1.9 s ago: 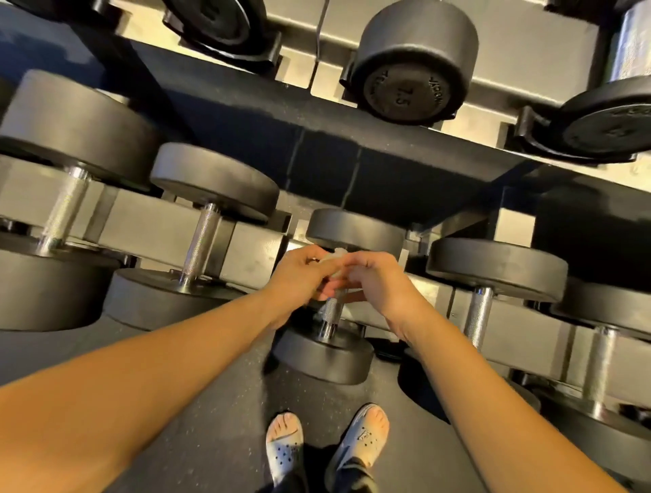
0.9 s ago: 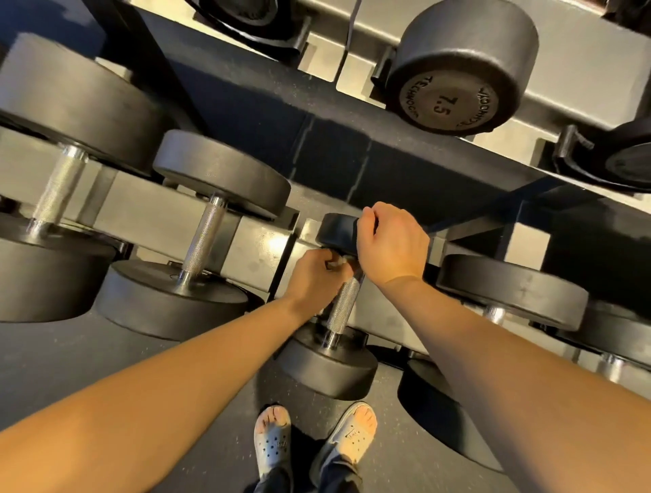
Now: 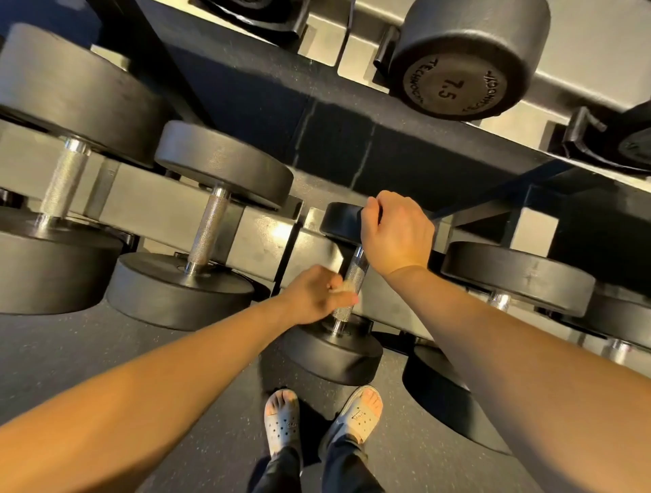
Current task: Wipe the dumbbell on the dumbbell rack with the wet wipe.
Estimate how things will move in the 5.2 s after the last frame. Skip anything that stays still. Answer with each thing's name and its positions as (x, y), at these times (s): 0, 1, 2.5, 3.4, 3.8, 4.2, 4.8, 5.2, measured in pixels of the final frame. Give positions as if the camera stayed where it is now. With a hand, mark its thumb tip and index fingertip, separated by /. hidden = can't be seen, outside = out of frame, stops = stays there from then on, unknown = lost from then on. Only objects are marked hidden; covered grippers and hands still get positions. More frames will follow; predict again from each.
crumpled white wet wipe: (344, 290) (332, 311) hidden (287, 278) (215, 290) (198, 260) (189, 271) (194, 265)
left hand: (358, 297)/(330, 300) (323, 306)/(318, 316) (348, 257)/(366, 266) (282, 289)/(270, 297) (169, 301)/(192, 290) (118, 251)/(129, 245) (116, 256)/(137, 249) (120, 255)/(137, 251)
right hand: (373, 197)/(372, 221) (374, 196)/(373, 221) (375, 197)/(373, 223) (346, 210)/(345, 206) (214, 291)/(215, 298) (191, 265)/(201, 265) (198, 267)/(202, 270) (193, 264)/(191, 261)

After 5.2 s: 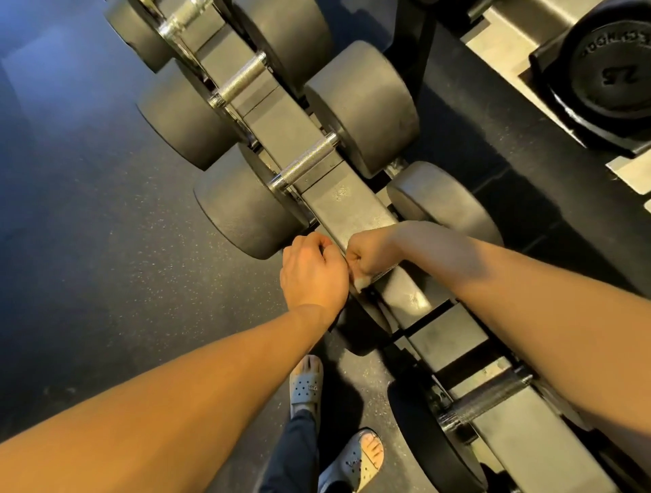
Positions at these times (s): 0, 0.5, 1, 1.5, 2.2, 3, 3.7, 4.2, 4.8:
crumpled white wet wipe: (361, 281) (361, 287) (373, 284) (394, 277) (418, 244) (384, 242) (426, 263) (383, 278) (378, 288)
right hand: (359, 278)/(362, 277) (373, 281)/(366, 280) (384, 272)/(379, 267) (391, 274)/(396, 269) (410, 244)/(412, 253) (387, 255)/(390, 254) (423, 260)/(418, 253) (380, 275)/(373, 267) (379, 291)/(374, 288)

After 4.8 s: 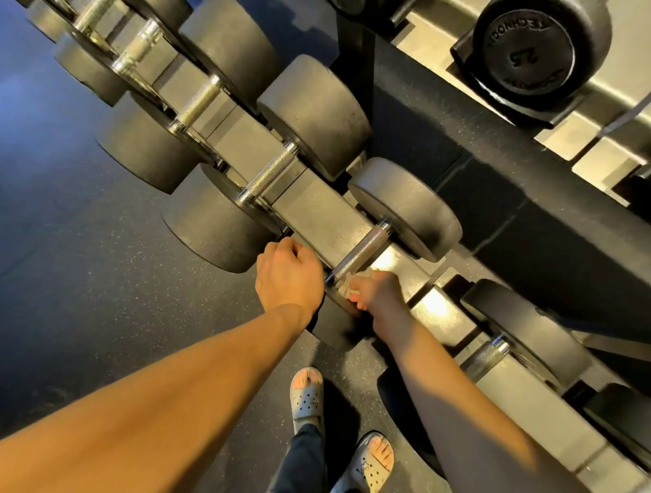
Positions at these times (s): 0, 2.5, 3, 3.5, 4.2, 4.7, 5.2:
crumpled white wet wipe: (354, 284) (389, 243) (359, 241) (360, 248) (362, 258) (374, 254) (381, 255)
right hand: (356, 286)/(350, 284) (390, 257)/(381, 253) (370, 256)/(381, 259) (349, 245)/(352, 242) (368, 250)/(366, 250) (378, 256)/(374, 245) (378, 253)/(371, 254)

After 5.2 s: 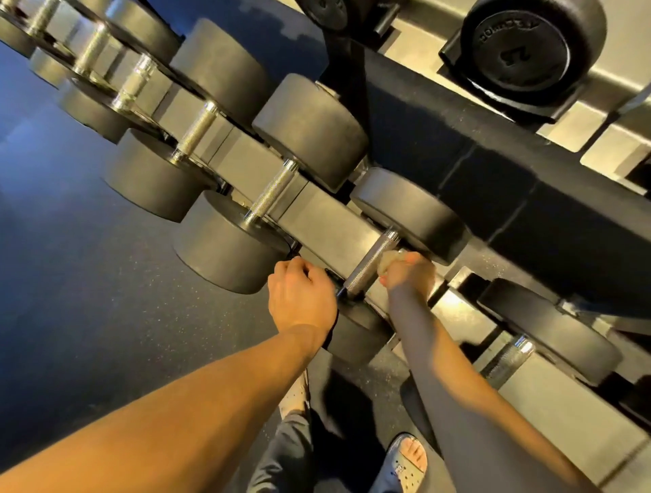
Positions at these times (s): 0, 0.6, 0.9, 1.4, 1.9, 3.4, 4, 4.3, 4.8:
crumpled white wet wipe: (390, 262) (375, 285) (382, 267) (285, 211) hidden hidden (251, 210) (281, 211) (261, 216)
left hand: (305, 264)/(314, 274) (315, 269)/(309, 263) (245, 234)/(248, 221) (207, 185)/(211, 196) (203, 190)/(214, 197) (206, 191)/(209, 190) (206, 191)/(214, 199) (204, 192)/(213, 200) (216, 196)/(214, 196)
right hand: (387, 260)/(379, 262) (373, 294)/(362, 292) (375, 269)/(367, 275) (280, 213)/(281, 225) (251, 201)/(252, 195) (253, 220)/(252, 218) (274, 211)/(257, 205) (290, 200)/(294, 199) (268, 207)/(266, 212)

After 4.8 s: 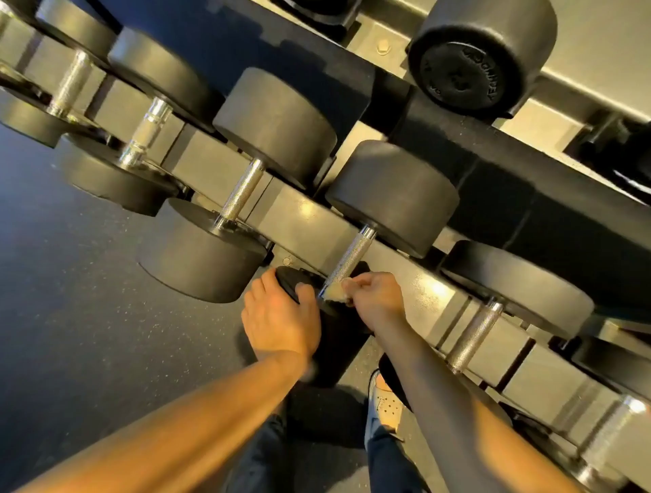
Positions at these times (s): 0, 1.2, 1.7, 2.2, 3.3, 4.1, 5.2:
crumpled white wet wipe: (338, 291) (332, 265) (329, 287) (356, 272) (333, 268) (365, 229) (365, 243)
left hand: (298, 282)/(284, 275) (315, 287)/(298, 277) (315, 287)/(298, 277) (316, 287)/(299, 273) (313, 279)/(295, 256) (355, 231)/(364, 240) (363, 234)/(376, 244)
right hand: (345, 280)/(343, 285) (338, 254)/(345, 274) (332, 276)/(340, 291) (357, 268)/(345, 261) (353, 264)/(337, 267) (383, 155)/(392, 144) (387, 165)/(398, 145)

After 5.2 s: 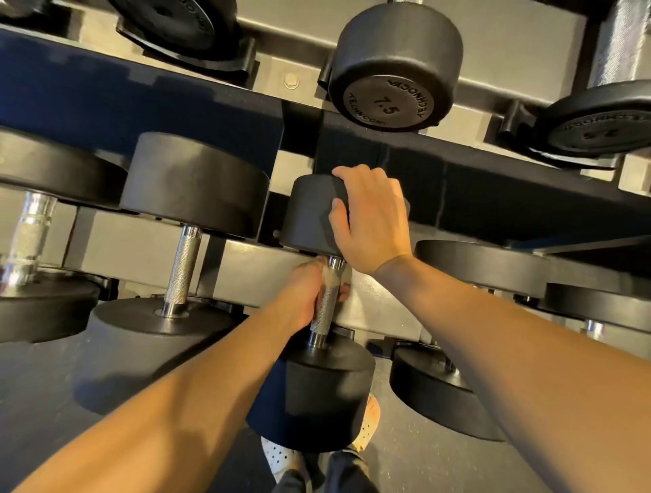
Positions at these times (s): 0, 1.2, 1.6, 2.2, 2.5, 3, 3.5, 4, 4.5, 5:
crumpled white wet wipe: (336, 274) (324, 280) (312, 274) (323, 272) (316, 314) (319, 316) (328, 275) (311, 307) (331, 270) (324, 324)
left hand: (331, 266)/(347, 272) (330, 267)/(336, 271) (313, 275)/(321, 275) (318, 261)/(325, 259) (309, 315)/(309, 328) (314, 329)/(312, 334) (322, 274)/(319, 272) (306, 313)/(318, 316) (333, 273)/(331, 271) (315, 333)/(308, 322)

